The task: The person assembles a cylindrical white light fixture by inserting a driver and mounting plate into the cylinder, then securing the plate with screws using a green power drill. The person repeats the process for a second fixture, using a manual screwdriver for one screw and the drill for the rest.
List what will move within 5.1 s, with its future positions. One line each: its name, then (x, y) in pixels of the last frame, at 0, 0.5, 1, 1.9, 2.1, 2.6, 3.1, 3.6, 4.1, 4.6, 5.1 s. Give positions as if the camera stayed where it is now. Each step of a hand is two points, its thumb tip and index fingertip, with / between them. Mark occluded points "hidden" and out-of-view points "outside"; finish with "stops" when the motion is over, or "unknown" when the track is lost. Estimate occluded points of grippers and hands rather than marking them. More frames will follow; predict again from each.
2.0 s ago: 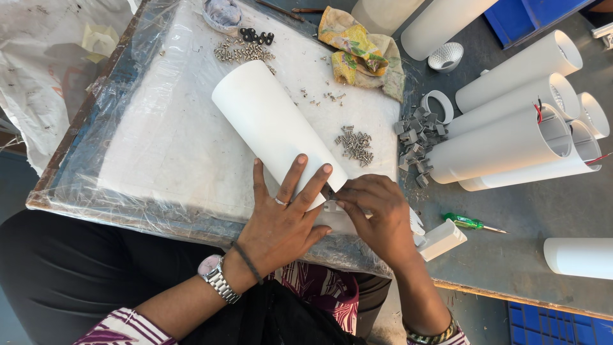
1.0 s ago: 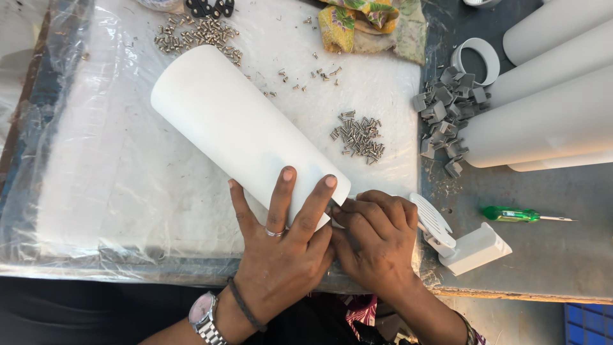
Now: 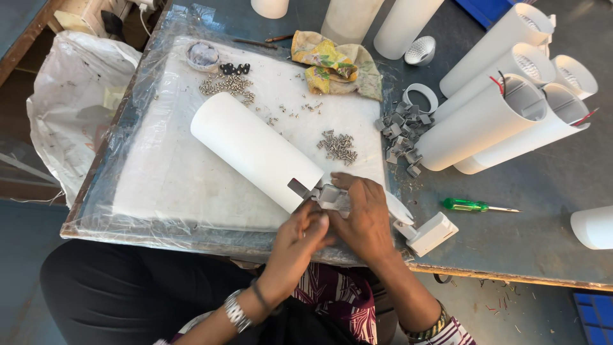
white cylindrical fixture housing: (256, 151) (258, 154) (264, 157) (265, 160) (260, 162) (258, 165) (260, 165) (257, 162) (259, 160) (249, 162) (240, 165)
white LED driver box: (334, 198) (337, 202) (342, 207) (345, 210) (345, 212) (339, 221) (341, 218) (337, 210) (347, 214) (336, 216) (336, 222)
white vented mounting plate with track adapter: (418, 225) (418, 225) (418, 225) (418, 225) (418, 225) (418, 225) (418, 225) (418, 225) (418, 225) (418, 225) (403, 266)
left hand: (323, 217)/(325, 203) (332, 214)/(335, 206) (343, 221)/(345, 216) (348, 230)/(350, 227) (340, 236)/(342, 218) (317, 234)/(332, 219) (322, 226)/(337, 222) (315, 211)/(338, 213) (314, 209)/(335, 203) (321, 228)/(320, 205) (297, 303)/(299, 259)
right hand: (328, 207)/(339, 180) (330, 206)/(327, 189) (332, 224)/(339, 204) (331, 231)/(339, 213) (331, 235)/(336, 203) (323, 243)/(323, 206) (328, 224)/(333, 207) (328, 202)/(330, 197) (338, 197)/(325, 191) (366, 199)/(359, 179) (397, 274)/(443, 232)

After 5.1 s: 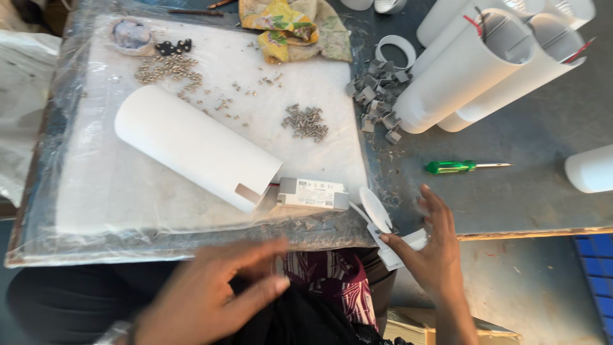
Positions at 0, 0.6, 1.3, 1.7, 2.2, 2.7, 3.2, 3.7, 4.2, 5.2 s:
white cylindrical fixture housing: (196, 148) (213, 150) (275, 180) (275, 166) (258, 173) (258, 173) (258, 173) (258, 173) (258, 173) (276, 192)
white LED driver box: (312, 195) (306, 198) (232, 110) (258, 102) (285, 127) (258, 153) (237, 150) (237, 150) (237, 150) hidden
white vented mounting plate with track adapter: (388, 230) (397, 238) hidden hidden hidden (247, 81) (232, 55) (244, 57) (216, 49) hidden
left hand: (277, 284)/(280, 237) (236, 191)/(280, 119) (311, 184)/(234, 91) (311, 179)/(228, 83) (285, 122)/(279, 77) (265, 141)/(279, 86) (268, 92)/(272, 56) (281, 37)/(268, 46) (232, 217)/(221, 78) (303, 158)/(300, 127)
right hand: (384, 238)/(428, 189) (405, 227)/(456, 229) (519, 25)/outside outside outside outside outside outside (324, 40)/outside (293, 109)/outside

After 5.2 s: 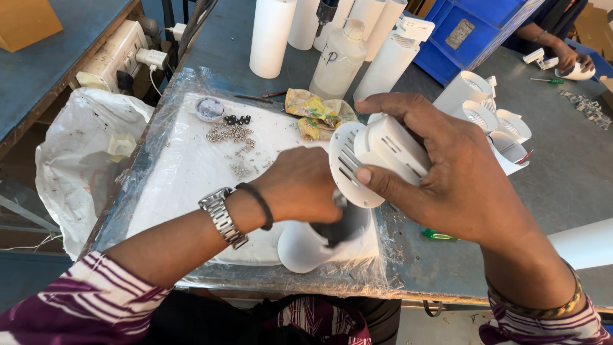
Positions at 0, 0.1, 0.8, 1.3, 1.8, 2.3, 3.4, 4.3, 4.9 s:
white cylindrical fixture housing: (316, 235) (312, 234) (321, 223) (315, 236) (315, 244) (304, 215) (311, 238) (314, 227) (320, 224)
white vented mounting plate with track adapter: (372, 161) (368, 176) (357, 200) (320, 207) (320, 221) (310, 199) (315, 223) (318, 204) (328, 201)
left hand: (337, 211)/(335, 189) (339, 201)/(338, 179) (347, 247)/(317, 166) (341, 245)/(300, 167) (334, 254)/(299, 162) (321, 229)/(289, 168) (349, 252)/(311, 203) (348, 244)/(318, 200) (346, 248)/(315, 212)
right hand: (360, 173)/(369, 109) (358, 187)/(364, 122) (355, 197)/(347, 163) (319, 194)/(315, 161) (316, 203)/(305, 173) (302, 187)/(268, 137) (308, 222)/(314, 205) (312, 189)/(322, 183) (341, 153)/(332, 167)

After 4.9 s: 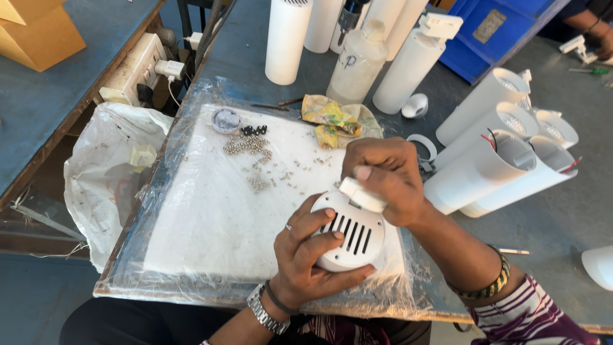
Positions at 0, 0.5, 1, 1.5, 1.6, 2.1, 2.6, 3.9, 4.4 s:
white cylindrical fixture housing: (342, 247) (336, 246) (324, 243) (328, 243) (330, 243) (330, 237) (310, 242) (327, 236) (335, 235)
white vented mounting plate with track adapter: (351, 222) (348, 219) (339, 217) (341, 216) (343, 217) (341, 211) (319, 214) (337, 206) (344, 205)
left hand: (371, 271)/(336, 235) (366, 272)/(332, 234) (361, 265)/(327, 235) (364, 265)/(331, 234) (365, 263)/(333, 235) (363, 253)/(329, 231) (346, 255)/(315, 233) (360, 255)/(332, 229) (365, 257)/(338, 227)
right hand: (364, 172)/(354, 185) (390, 145)/(363, 169) (373, 141)/(350, 165) (374, 139)/(349, 165) (378, 139)/(351, 164) (377, 128)/(350, 155) (378, 120)/(355, 131) (350, 250)/(347, 238) (362, 265)/(350, 245)

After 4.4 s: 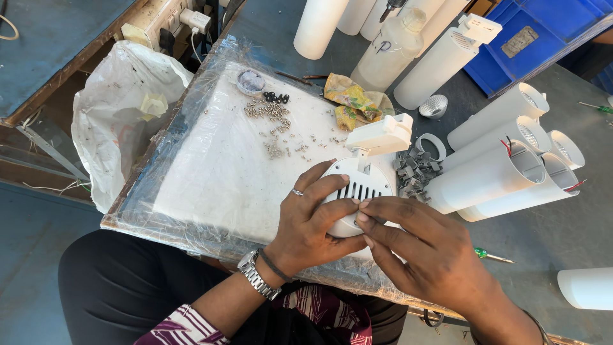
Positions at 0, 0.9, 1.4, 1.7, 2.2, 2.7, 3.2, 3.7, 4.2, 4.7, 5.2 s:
white cylindrical fixture housing: (343, 213) (327, 209) (326, 215) (326, 215) (326, 215) (326, 215) (326, 215) (340, 216) stops
white vented mounting plate with track adapter: (360, 184) (364, 181) (359, 170) (360, 174) (354, 174) (354, 175) (351, 181) (352, 192) (350, 196) stops
small metal screw: (361, 211) (357, 206) (356, 208) (356, 209) (348, 209) (350, 204) (382, 151) (410, 104) (419, 116) (415, 113) (405, 106)
left hand: (370, 237)/(353, 203) (347, 219)/(350, 194) (400, 162)/(395, 105) (393, 156)/(394, 113) (392, 161)/(397, 122) (392, 165)/(395, 121) (382, 160)/(394, 122) (360, 243)/(335, 178) (363, 247)/(338, 197) stops
right hand: (371, 242)/(364, 220) (356, 214)/(361, 207) (360, 219)/(363, 212) (357, 224)/(361, 212) (349, 223)/(352, 206) (360, 211)/(360, 201) (437, 103)/(429, 99) (413, 108)/(399, 103) (424, 118)/(410, 113) (421, 116)/(405, 113) (411, 109)/(396, 108)

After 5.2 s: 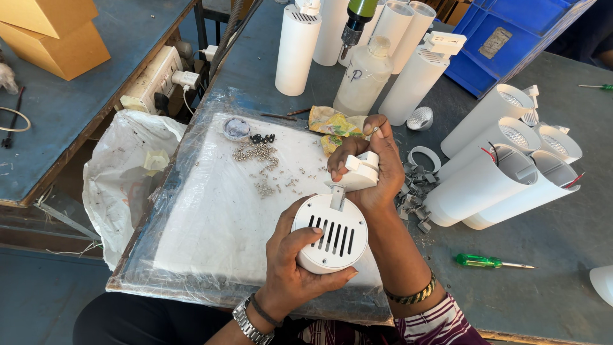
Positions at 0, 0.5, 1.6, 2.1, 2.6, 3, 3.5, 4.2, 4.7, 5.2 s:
white cylindrical fixture housing: (326, 249) (327, 248) (328, 247) (327, 242) (323, 245) (322, 247) (321, 247) (322, 247) (321, 247) (288, 252)
white vented mounting plate with track adapter: (334, 223) (335, 223) (335, 222) (334, 216) (329, 221) (327, 224) (327, 224) (328, 223) (327, 223) (292, 224)
green power drill: (358, 20) (358, 20) (358, 20) (384, 26) (426, 37) (535, 101) (515, 107) (504, 108) (499, 124) (431, 129)
small metal screw: (375, 129) (383, 214) (367, 218) (365, 215) (360, 220) (358, 222) (357, 222) (357, 223) (356, 223) (327, 227)
left hand: (354, 272)/(318, 226) (357, 274)/(320, 228) (357, 272)/(320, 225) (358, 263)/(318, 221) (348, 267)/(314, 225) (346, 270)/(311, 227) (346, 270)/(311, 227) (346, 270)/(311, 228) (347, 268)/(312, 226) (317, 199)/(320, 192)
right hand: (382, 132)/(368, 133) (400, 217)/(399, 211) (395, 228)/(378, 212) unknown

